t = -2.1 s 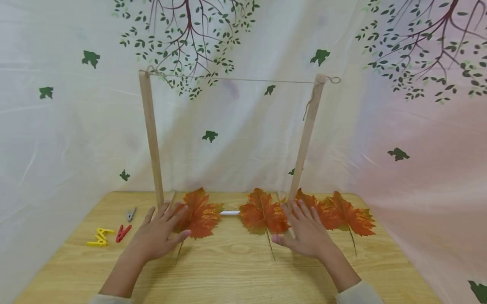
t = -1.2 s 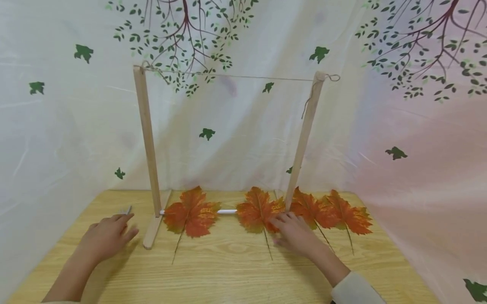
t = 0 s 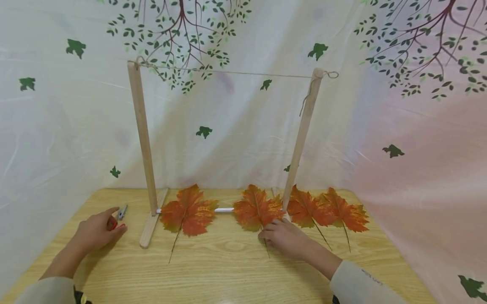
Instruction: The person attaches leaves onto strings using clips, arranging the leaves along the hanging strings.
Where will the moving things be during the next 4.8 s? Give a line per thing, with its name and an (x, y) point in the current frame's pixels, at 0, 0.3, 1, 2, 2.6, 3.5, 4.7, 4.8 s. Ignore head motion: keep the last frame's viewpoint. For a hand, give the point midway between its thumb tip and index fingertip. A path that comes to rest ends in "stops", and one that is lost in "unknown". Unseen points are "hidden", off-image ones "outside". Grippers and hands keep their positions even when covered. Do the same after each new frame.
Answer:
red clothespin: (113, 224) (113, 224) (112, 220) (119, 219) (130, 220) (172, 221) (208, 164) (212, 155)
orange maple leaf: (256, 209) (257, 209) (254, 209) (259, 188) (265, 192) (280, 186) (279, 161) (279, 160)
left hand: (125, 217) (126, 217) (125, 216) (124, 212) (134, 217) (177, 221) (211, 167) (215, 159)
right hand: (264, 242) (263, 241) (259, 231) (271, 189) (275, 169) (280, 154) (283, 132) (283, 130)

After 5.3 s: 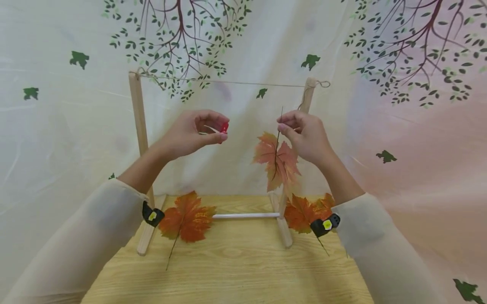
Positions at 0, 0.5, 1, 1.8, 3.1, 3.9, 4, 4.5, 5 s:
red clothespin: (224, 130) (235, 96) (252, 69) (283, 72) (285, 82) (284, 83) (284, 82) (284, 85) (286, 86)
orange maple leaf: (276, 161) (280, 159) (280, 155) (280, 152) (282, 150) (283, 150) (283, 150) (281, 147) (281, 147)
left hand: (229, 131) (242, 95) (259, 61) (288, 62) (290, 73) stops
right hand: (279, 125) (280, 121) (279, 114) (278, 110) (281, 109) (281, 109) (281, 107) (282, 104) (283, 103)

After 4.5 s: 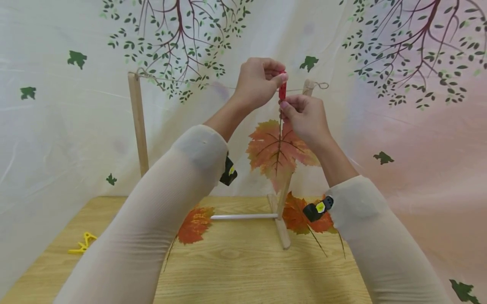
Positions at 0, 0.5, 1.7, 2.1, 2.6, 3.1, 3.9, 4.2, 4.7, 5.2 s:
left hand: (287, 75) (290, 76) (287, 80) (279, 79) (255, 73) (222, 80) (171, 117) (150, 147) (117, 192) (92, 229)
right hand: (280, 105) (282, 104) (280, 108) (282, 106) (281, 109) (261, 124) (220, 167) (206, 187) (189, 219) (178, 243)

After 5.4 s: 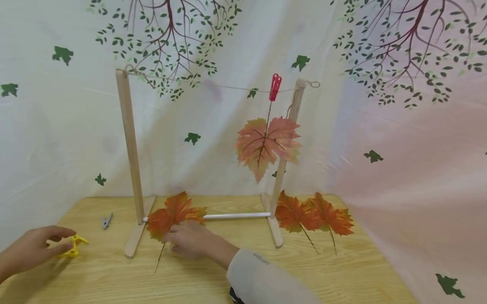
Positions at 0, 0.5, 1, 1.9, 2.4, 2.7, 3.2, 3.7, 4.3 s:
yellow clothespin: (70, 253) (67, 252) (67, 253) (71, 256) (70, 254) (73, 253) (91, 237) (111, 229) (132, 223)
orange maple leaf: (174, 215) (171, 216) (171, 215) (169, 218) (178, 217) (189, 215) (205, 209) (214, 207) (196, 207)
left hand: (79, 238) (77, 250) (73, 253) (75, 259) (78, 256) (80, 255) (96, 236) (114, 230) (140, 221)
right hand: (168, 247) (164, 255) (163, 257) (171, 256) (169, 255) (171, 245) (180, 233) (189, 222) (201, 203)

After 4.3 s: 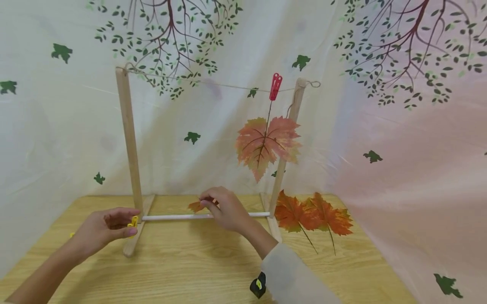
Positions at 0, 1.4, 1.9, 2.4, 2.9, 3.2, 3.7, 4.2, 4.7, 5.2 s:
yellow clothespin: (133, 222) (153, 186) (162, 164) (172, 127) (184, 91) (196, 75) (212, 63) (236, 68) (242, 75) (241, 80)
orange maple leaf: (199, 206) (225, 174) (233, 155) (236, 153) (238, 153) (238, 154) (239, 154) (241, 150) stops
left hand: (139, 220) (158, 188) (167, 161) (179, 123) (191, 84) (201, 67) (219, 54) (244, 59) (250, 65) (249, 71)
right hand: (201, 202) (224, 136) (236, 114) (236, 113) (237, 114) (236, 114) (237, 113) (238, 110) stops

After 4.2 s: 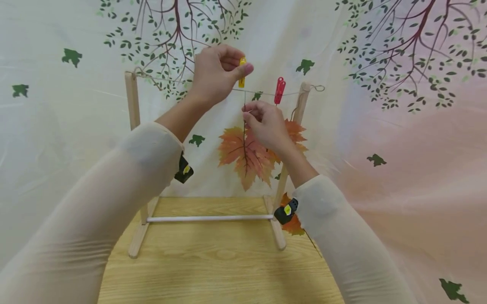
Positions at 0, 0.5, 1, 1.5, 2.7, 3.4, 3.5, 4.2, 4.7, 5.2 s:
yellow clothespin: (242, 73) (248, 79) (247, 84) (248, 83) (248, 85) (247, 90) stops
left hand: (249, 64) (255, 69) (255, 76) (255, 74) (255, 74) (254, 76) (253, 78) (233, 79) (199, 103) (158, 128)
right hand: (243, 113) (245, 111) (245, 110) (244, 107) (245, 103) (247, 108) (248, 109) (264, 120) (289, 133) (310, 153)

